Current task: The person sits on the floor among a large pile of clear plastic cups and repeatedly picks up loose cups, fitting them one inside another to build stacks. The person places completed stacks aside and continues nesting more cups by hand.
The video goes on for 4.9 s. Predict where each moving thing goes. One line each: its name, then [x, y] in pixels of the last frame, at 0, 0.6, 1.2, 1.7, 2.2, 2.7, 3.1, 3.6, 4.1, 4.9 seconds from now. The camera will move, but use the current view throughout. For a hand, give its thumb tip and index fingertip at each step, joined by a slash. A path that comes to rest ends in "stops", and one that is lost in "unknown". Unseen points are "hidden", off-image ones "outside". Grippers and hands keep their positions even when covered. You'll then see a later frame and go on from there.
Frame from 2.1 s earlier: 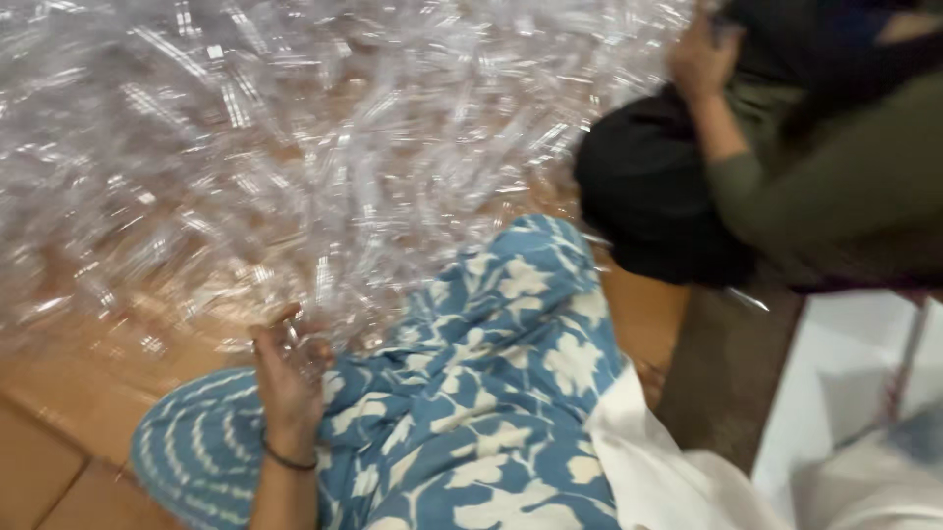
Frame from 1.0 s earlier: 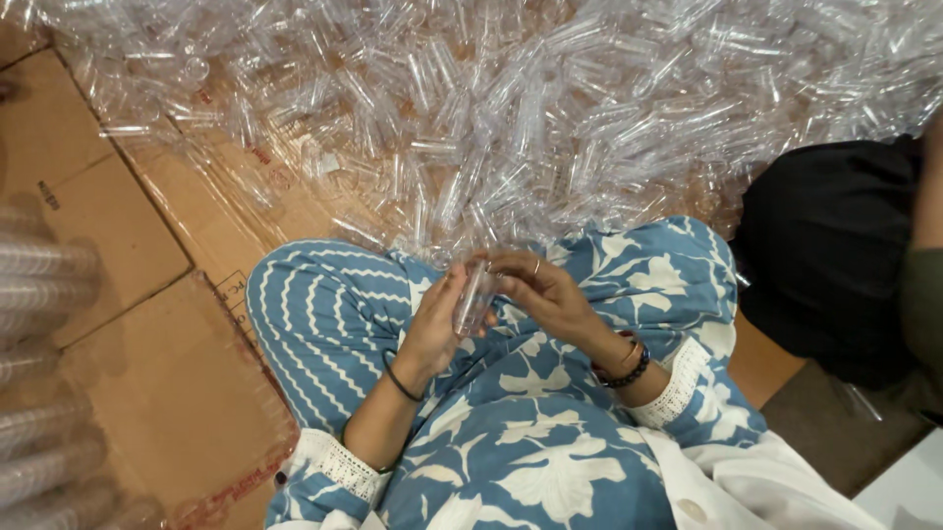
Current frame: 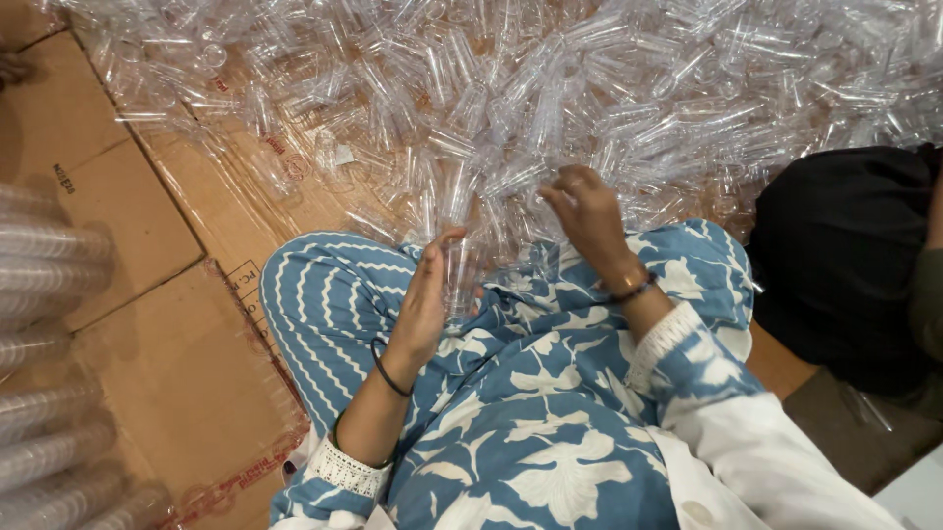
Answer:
stack of clear plastic cups: [460, 277] [452, 252] [481, 300] [463, 322] [454, 334] [469, 313] [499, 305] [464, 284] [441, 294] [446, 323]
clear plastic cup: hidden hidden [513, 287] [632, 280] [674, 317] [718, 355] [754, 387] stops
left hand: [430, 250]/[462, 232] [418, 232]/[430, 209] [504, 299]/[458, 251] [439, 277]/[473, 274] [436, 299]/[453, 287] [470, 277]/[477, 260] [516, 318]/[504, 270] [488, 294]/[458, 247] [461, 299]/[443, 257] [421, 270]/[467, 256]
right hand: [539, 193]/[545, 186] [493, 292]/[506, 260] [515, 294]/[498, 287] [653, 236]/[632, 219] [758, 351]/[803, 330] [669, 272]/[666, 259] [527, 313]/[520, 307] [514, 245]/[505, 234] [535, 243]/[529, 232] [498, 274]/[488, 269]

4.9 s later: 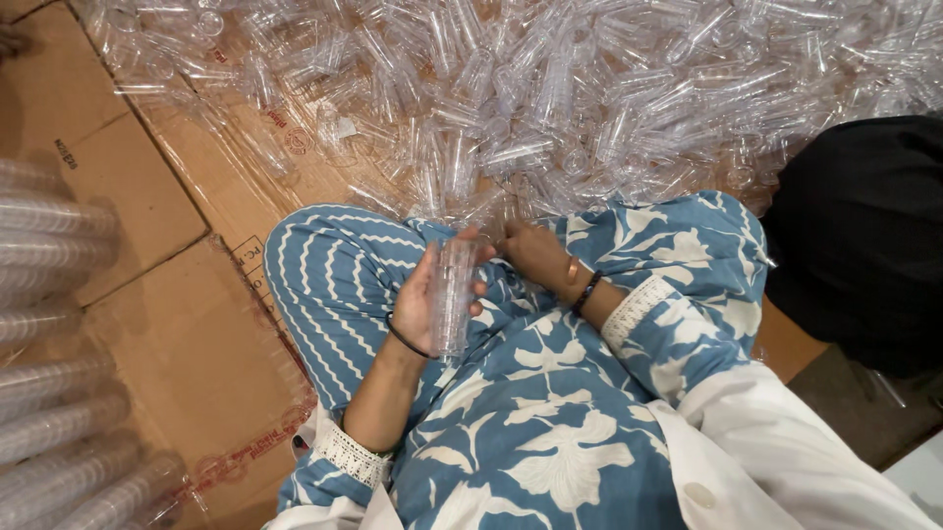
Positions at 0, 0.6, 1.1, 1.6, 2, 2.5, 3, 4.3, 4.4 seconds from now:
stack of clear plastic cups: [452, 297] [472, 317] [444, 313] [488, 322] [521, 259] [525, 257] [531, 258] [481, 163] [461, 156]
left hand: [427, 244]/[473, 229] [474, 279]/[464, 239] [420, 264]/[428, 237] [501, 264]/[512, 249] [522, 285]/[495, 236] [516, 286]/[489, 241] [531, 291]/[509, 257] [504, 205]/[487, 169] [474, 190]/[460, 163]
right hand: [505, 249]/[494, 245] [496, 223]/[487, 226] [455, 195]/[443, 143] [564, 237]/[574, 219] [562, 259]/[559, 237] [576, 264]/[568, 257] [582, 256]/[571, 256] [526, 224]/[519, 188] [514, 245]/[501, 203]

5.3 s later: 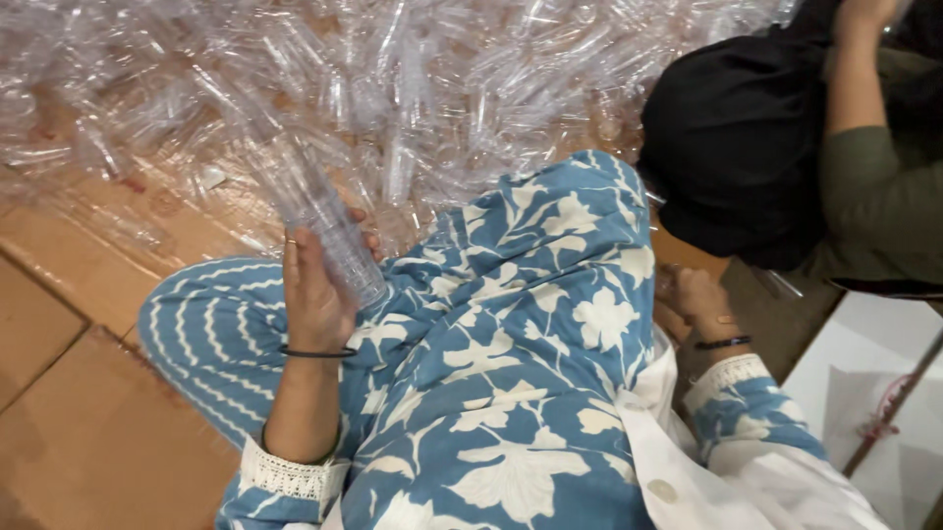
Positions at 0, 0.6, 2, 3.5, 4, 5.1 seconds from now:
stack of clear plastic cups: [324, 228] [306, 248] [434, 231] [440, 194] [440, 241] [434, 231]
left hand: [298, 234]/[330, 211] [288, 254]/[310, 230] [443, 268]/[399, 215] [432, 249]/[426, 202] [439, 290]/[403, 228] [402, 257]/[417, 239]
right hand: [651, 289]/[666, 269] [652, 265]/[664, 259] [439, 244]/[455, 164] [446, 246]/[452, 170] [510, 149]/[451, 168] [476, 211]/[482, 163]

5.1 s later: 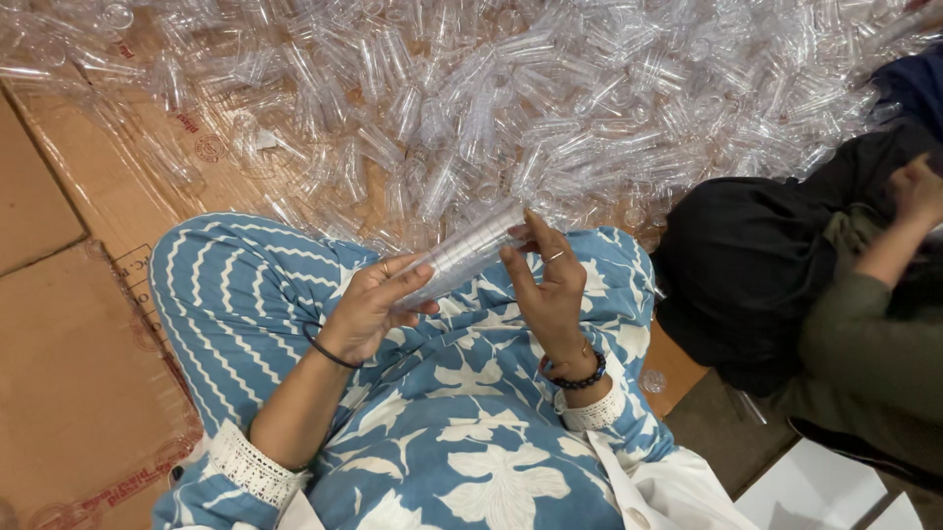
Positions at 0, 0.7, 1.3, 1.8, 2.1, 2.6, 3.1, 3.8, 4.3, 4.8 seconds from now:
stack of clear plastic cups: [460, 256] [457, 253] [361, 288] [413, 264] [419, 312] [416, 329] [427, 313] [412, 328] outside outside
clear plastic cup: hidden hidden [443, 183] [443, 232] hidden hidden hidden hidden hidden hidden
left hand: [423, 271]/[437, 259] [426, 270]/[434, 255] [356, 261]/[360, 230] [408, 297]/[397, 238] [401, 263]/[451, 280] [394, 258]/[437, 276] [376, 320]/[405, 332] [384, 294]/[412, 263] [36, 402]/[60, 380] outside
right hand: [506, 251]/[526, 211] [469, 275]/[529, 208] [430, 192]/[437, 168] [455, 221]/[442, 218] [484, 218]/[445, 220] [453, 256]/[444, 252] [465, 244]/[454, 245] [445, 266]/[437, 226] [455, 225]/[453, 197] [475, 219]/[478, 207]

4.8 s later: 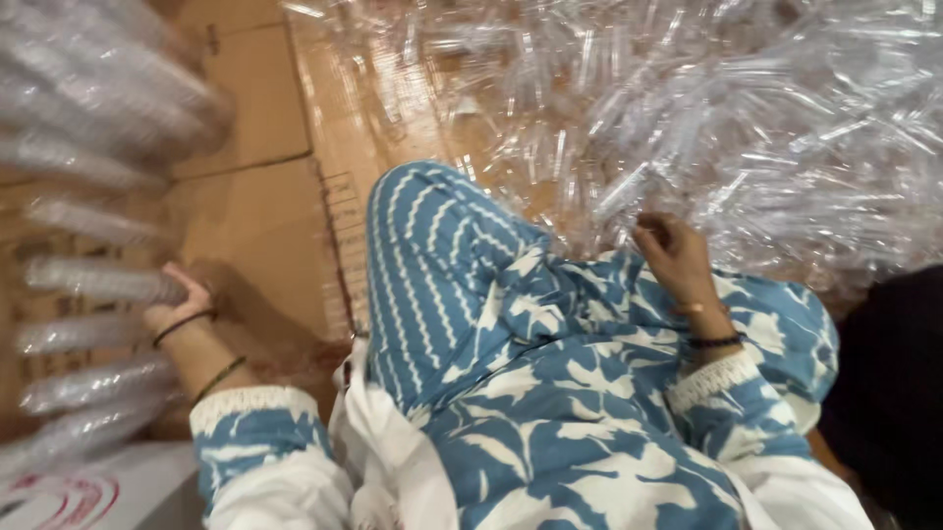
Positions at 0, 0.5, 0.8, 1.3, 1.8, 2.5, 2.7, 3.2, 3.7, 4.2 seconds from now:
stack of clear plastic cups: [106, 281] [275, 244] [275, 244] [288, 172] [102, 275] [120, 275] stops
clear plastic cup: hidden hidden hidden hidden hidden hidden hidden [620, 236] [648, 233] [640, 243]
left hand: [144, 255]/[152, 235] [218, 271]/[234, 265] [243, 272]/[210, 259] [312, 159]/[308, 143] [197, 248]/[157, 277] [365, 240]/[323, 232] [437, 254]/[424, 230] [519, 206]/[510, 187] [491, 211]/[478, 196] [562, 178]/[555, 196]
right hand: [637, 231]/[642, 221] [499, 212]/[488, 183] [514, 223]/[506, 198] [524, 217]/[512, 198] [539, 216]/[523, 200] [525, 226]/[536, 220] [534, 222]/[546, 215] [621, 255]/[633, 250] [658, 240]/[660, 240] [625, 274]/[631, 262]

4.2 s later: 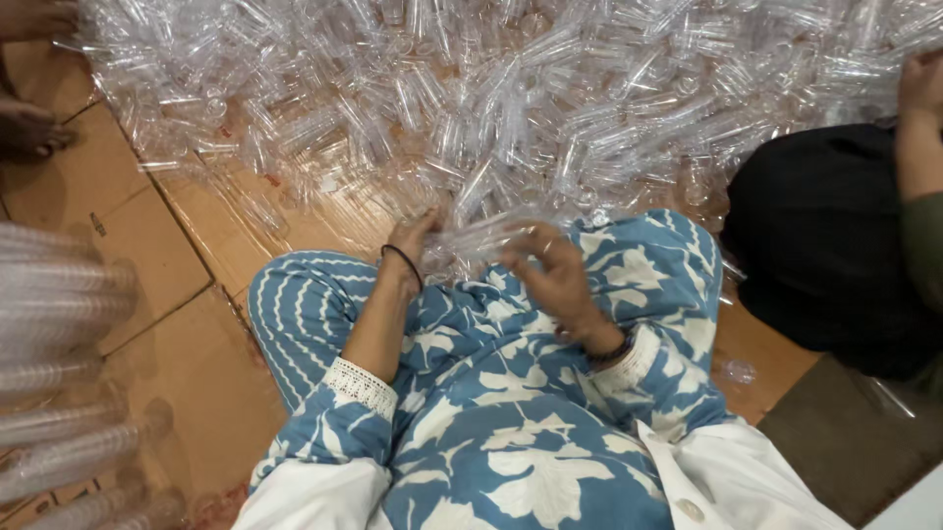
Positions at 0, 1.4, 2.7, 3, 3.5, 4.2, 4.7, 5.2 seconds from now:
stack of clear plastic cups: [469, 243] [497, 266] [426, 224] [438, 228] [529, 283] [515, 273] [521, 281] [467, 320]
clear plastic cup: hidden hidden hidden [530, 148] [548, 261] hidden hidden hidden
clear plastic cup: hidden hidden hidden hidden hidden hidden [546, 250] [683, 268]
left hand: [437, 204]/[442, 221] [460, 281]/[474, 276] [404, 193]/[418, 182] [454, 230]/[443, 199] [533, 315]/[525, 263] [517, 301]/[511, 239] [518, 308]/[522, 252] [483, 328]/[463, 273]
right hand: [504, 264]/[506, 252] [549, 277]/[532, 259] [526, 139]/[516, 101] [553, 164]/[541, 136] [550, 263]/[532, 248] [566, 254]/[553, 251] [574, 254]/[564, 249] [709, 242]/[707, 217]

